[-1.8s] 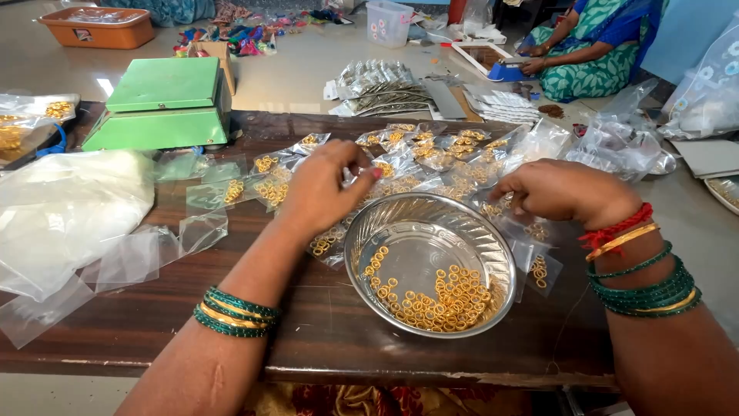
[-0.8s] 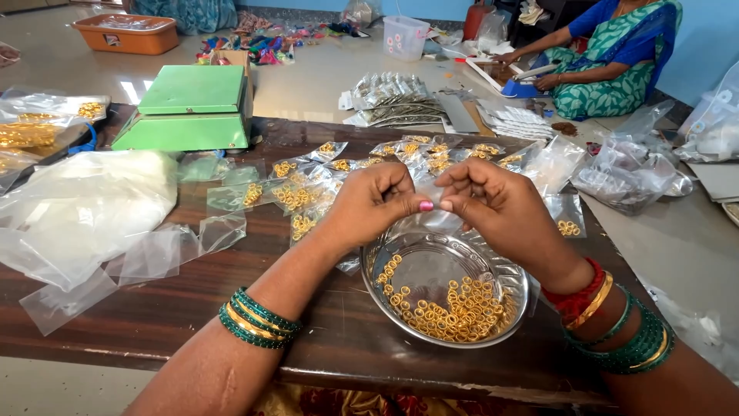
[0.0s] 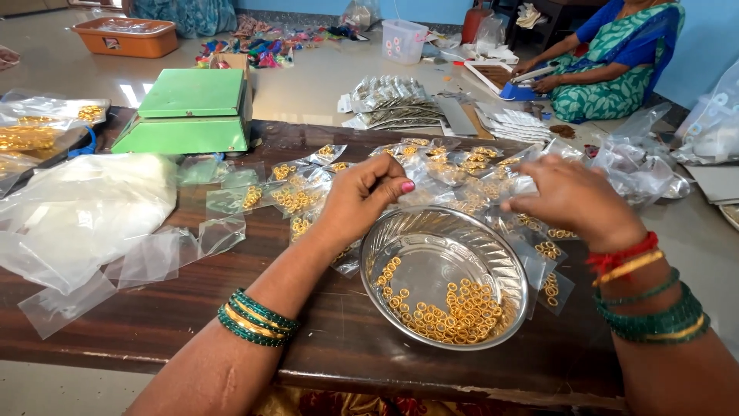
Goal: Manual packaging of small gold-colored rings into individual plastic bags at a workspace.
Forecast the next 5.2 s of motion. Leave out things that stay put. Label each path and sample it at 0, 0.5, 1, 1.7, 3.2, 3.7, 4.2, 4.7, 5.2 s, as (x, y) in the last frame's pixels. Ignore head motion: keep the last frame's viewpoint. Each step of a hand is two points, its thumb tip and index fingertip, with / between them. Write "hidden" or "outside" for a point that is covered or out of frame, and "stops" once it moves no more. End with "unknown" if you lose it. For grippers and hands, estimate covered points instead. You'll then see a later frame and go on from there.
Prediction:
small clear plastic bag: (425, 188) (438, 215) (434, 209) (437, 226) (417, 216) (412, 214) stops
small gold ring: hidden hidden hidden hidden hidden hidden hidden (461, 292) (406, 217)
left hand: (409, 183)/(399, 187) (424, 209)/(421, 201) (421, 200)/(418, 199) (435, 237)/(435, 232) (417, 242)/(449, 187) (414, 239)/(445, 190) (418, 235)/(438, 185) (414, 237)/(438, 188) (417, 239)/(438, 191)
right hand: (508, 203)/(522, 164) (450, 204)/(448, 207) (451, 199)/(445, 192) (443, 234)/(435, 203) (441, 249)/(402, 231) (473, 305)/(462, 279) (439, 325)/(437, 315) (464, 298)/(446, 297) (453, 204)/(456, 197)

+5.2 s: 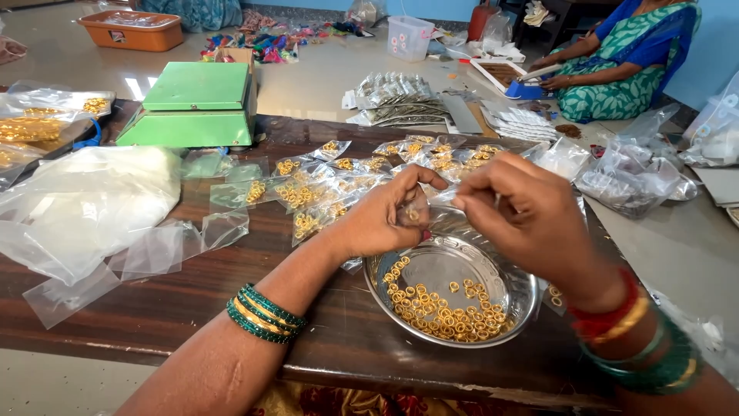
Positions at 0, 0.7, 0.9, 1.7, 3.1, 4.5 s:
small gold ring: hidden (441, 297) (454, 274) hidden hidden hidden
right hand: (462, 202)/(465, 195) (454, 302)/(446, 298) (464, 279)/(447, 272) (486, 300)/(478, 284) (484, 243)/(470, 238) (452, 208)/(446, 198)

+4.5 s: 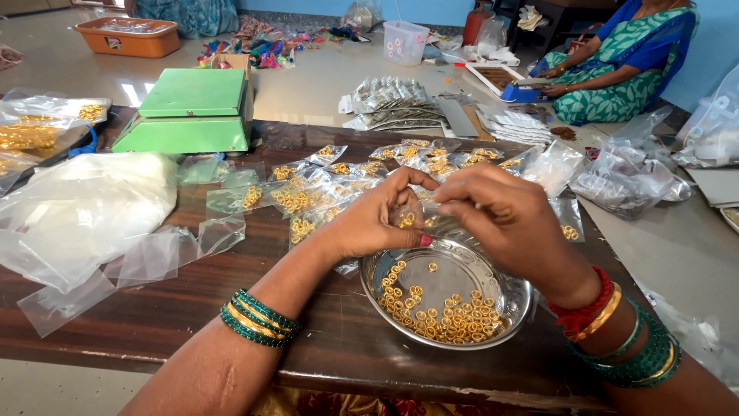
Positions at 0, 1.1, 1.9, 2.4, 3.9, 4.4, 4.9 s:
right hand: (447, 209)/(441, 200) (447, 312)/(429, 308) (459, 243)/(452, 241) (453, 224)/(434, 218) (439, 274)/(428, 268) (448, 212)/(446, 205) (432, 327)/(414, 318)

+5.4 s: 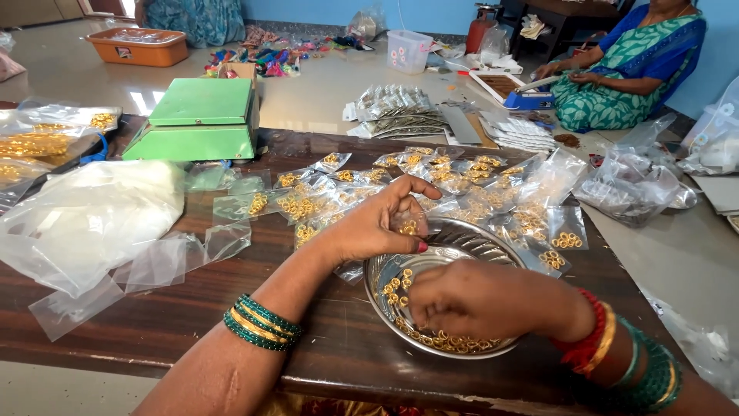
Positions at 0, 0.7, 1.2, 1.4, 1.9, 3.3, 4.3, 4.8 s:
small clear plastic bag: (408, 220) (408, 221) (439, 227) (441, 226) (432, 223) (270, 140) hidden hidden
left hand: (417, 248)/(437, 196) (414, 248)/(435, 197) (425, 232)/(435, 226) (428, 228)/(430, 224) (431, 229)/(433, 219) (273, 141)/(267, 137) (401, 137)/(398, 118) (411, 119)/(406, 88)
right hand: (431, 334)/(429, 324) (455, 226)/(434, 219) (457, 215)/(460, 208) (458, 206)/(455, 177) (446, 220)/(445, 217) (435, 228)/(426, 213) (459, 207)/(445, 174) (432, 242)/(428, 211)

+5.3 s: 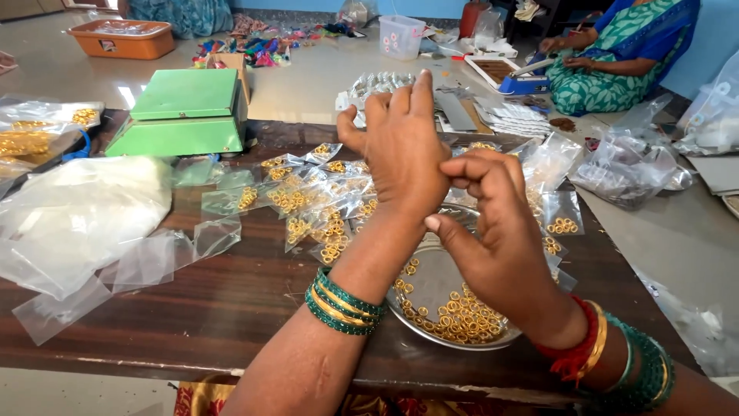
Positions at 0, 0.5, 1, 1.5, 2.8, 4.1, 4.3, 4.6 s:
small clear plastic bag: (218, 203) (218, 203) (218, 203) (218, 203) (222, 207) (404, 208) (429, 220) (428, 230)
left hand: (417, 128)/(416, 74) (414, 128)/(419, 81) (411, 131)/(415, 84) (402, 134)/(407, 86) (225, 201)/(198, 186) (391, 191)/(393, 184) (414, 201)/(410, 201) (414, 212)/(409, 213)
right hand: (430, 221)/(444, 167) (447, 218)/(449, 173) (441, 245)/(434, 199) (437, 283)/(409, 229) (453, 211)/(436, 212) (438, 222)/(438, 167) (450, 212)/(441, 213) (444, 214)/(446, 219)

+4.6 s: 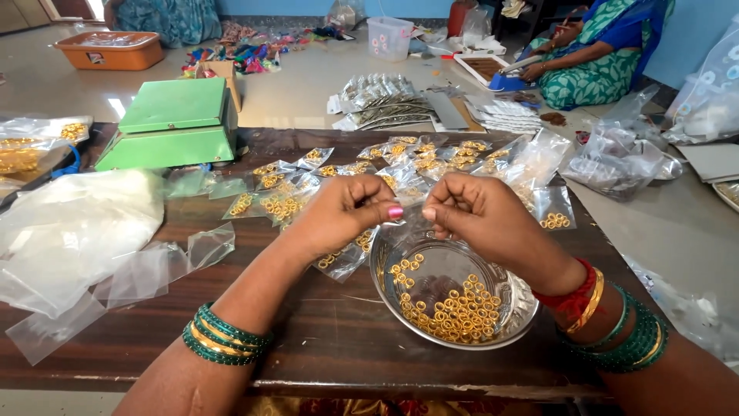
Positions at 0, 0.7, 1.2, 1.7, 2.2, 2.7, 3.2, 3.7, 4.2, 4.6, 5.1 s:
small clear plastic bag: (410, 229) (408, 219) (410, 222) (401, 222) (401, 220) (381, 220) (384, 228) (385, 216) (392, 214) (388, 214) (393, 219)
small gold ring: hidden hidden hidden hidden hidden hidden hidden hidden hidden (431, 260) (418, 215)
left hand: (398, 211)/(393, 212) (411, 222)/(388, 219) (406, 219)/(381, 214) (407, 217)/(403, 204) (405, 216)/(409, 199) (408, 267)/(421, 158) (401, 244)/(424, 172) (404, 243)/(425, 184) (403, 241)/(423, 183) (399, 243)/(421, 182) (404, 246)/(423, 190)
right hand: (426, 211)/(429, 216) (424, 211)/(420, 187) (423, 215)/(421, 202) (422, 244)/(422, 234) (431, 224)/(403, 213) (430, 235)/(411, 224) (427, 247)/(420, 243) (472, 209)/(459, 211) (445, 317)/(425, 303) (441, 264)/(423, 256) (429, 222)/(418, 214)

